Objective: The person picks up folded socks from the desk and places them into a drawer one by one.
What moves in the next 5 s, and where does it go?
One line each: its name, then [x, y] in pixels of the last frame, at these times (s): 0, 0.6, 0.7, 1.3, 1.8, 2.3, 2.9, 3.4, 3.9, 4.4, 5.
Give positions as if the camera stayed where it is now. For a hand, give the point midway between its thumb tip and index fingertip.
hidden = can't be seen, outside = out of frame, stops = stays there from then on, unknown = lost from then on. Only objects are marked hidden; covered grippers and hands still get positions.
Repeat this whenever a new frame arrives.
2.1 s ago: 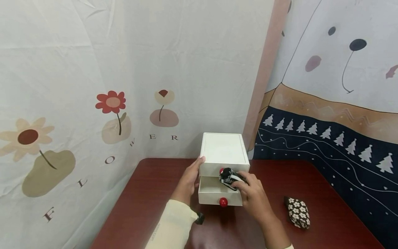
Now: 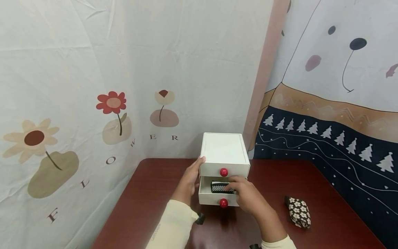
white drawer with red knob: [224, 196] [224, 196] [224, 196] [224, 196] [224, 193] [223, 190] stops
right hand: [228, 193] [223, 201] [221, 206] [217, 210] [217, 205] [216, 200] [216, 196] [216, 197] stops

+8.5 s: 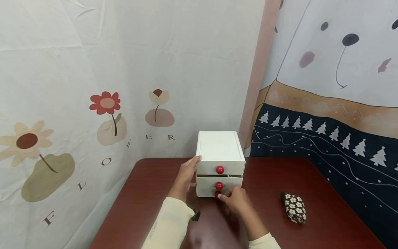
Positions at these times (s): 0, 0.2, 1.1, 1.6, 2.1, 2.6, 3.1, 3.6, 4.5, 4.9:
dark floral folded socks: [295, 208] [295, 208] [295, 208] [295, 208] [295, 208] [295, 208] [295, 208] [295, 208] [295, 208] [288, 203]
white drawer with red knob: [218, 194] [218, 194] [219, 195] [218, 198] [219, 203] [220, 206] stops
right hand: [218, 200] [214, 200] [211, 199] [211, 207] [213, 213] [215, 217] [215, 221] [215, 223] [260, 209] [276, 203]

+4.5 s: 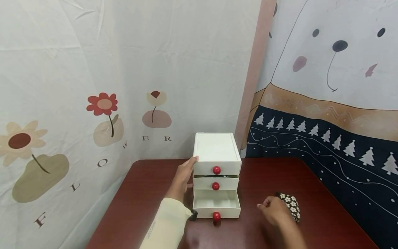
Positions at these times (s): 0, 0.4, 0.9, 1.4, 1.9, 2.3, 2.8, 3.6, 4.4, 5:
dark floral folded socks: [291, 205] [283, 202] [285, 203] [281, 203] [272, 199] [262, 198] [237, 195] [227, 197] [223, 199] [219, 199]
right hand: [256, 208] [271, 203] [278, 207] [279, 209] [268, 203] [259, 205] [238, 202] [228, 197] [221, 198] [218, 198]

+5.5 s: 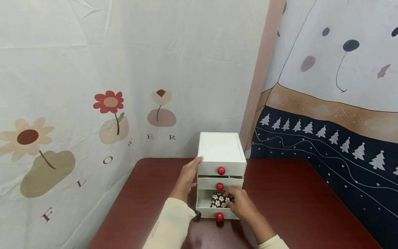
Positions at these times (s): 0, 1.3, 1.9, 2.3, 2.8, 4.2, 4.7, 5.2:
white drawer with red knob: [220, 210] [220, 210] [220, 210] [220, 208] [218, 202] [219, 196] stops
right hand: [220, 202] [219, 203] [213, 222] [213, 220] [214, 211] [215, 200] stops

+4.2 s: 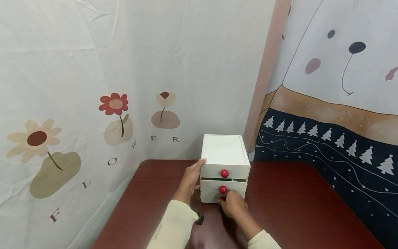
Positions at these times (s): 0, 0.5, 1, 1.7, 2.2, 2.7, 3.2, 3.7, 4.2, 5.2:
right hand: [218, 203] [218, 202] [218, 202] [222, 205] [218, 199] [216, 195] [217, 195] [220, 185] [220, 183] unknown

